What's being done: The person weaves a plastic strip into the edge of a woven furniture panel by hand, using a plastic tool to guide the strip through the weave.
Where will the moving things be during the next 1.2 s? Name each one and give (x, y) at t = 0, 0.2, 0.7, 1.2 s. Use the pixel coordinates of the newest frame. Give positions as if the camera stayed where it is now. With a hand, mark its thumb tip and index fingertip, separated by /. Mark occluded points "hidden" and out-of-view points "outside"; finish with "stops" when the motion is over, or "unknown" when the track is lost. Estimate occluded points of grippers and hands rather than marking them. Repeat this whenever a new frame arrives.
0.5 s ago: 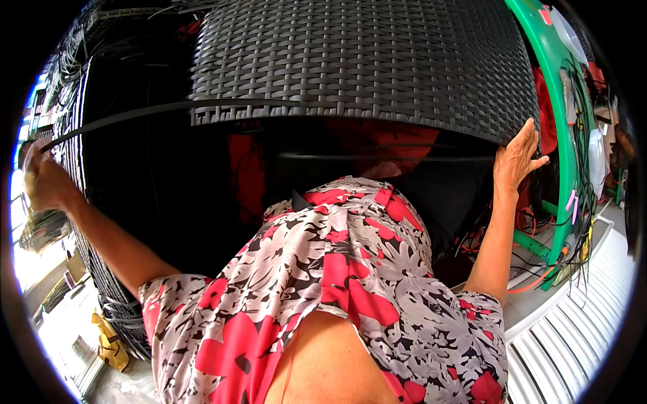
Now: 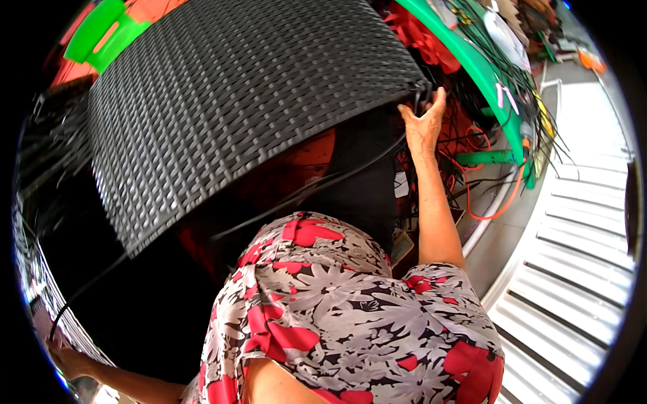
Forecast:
long black plastic weaving strip: (89, 284) (92, 249) (145, 172) (144, 157)
right hand: (401, 105)/(437, 86) (401, 113)/(426, 89) (407, 95)/(398, 83) (412, 85)/(414, 80)

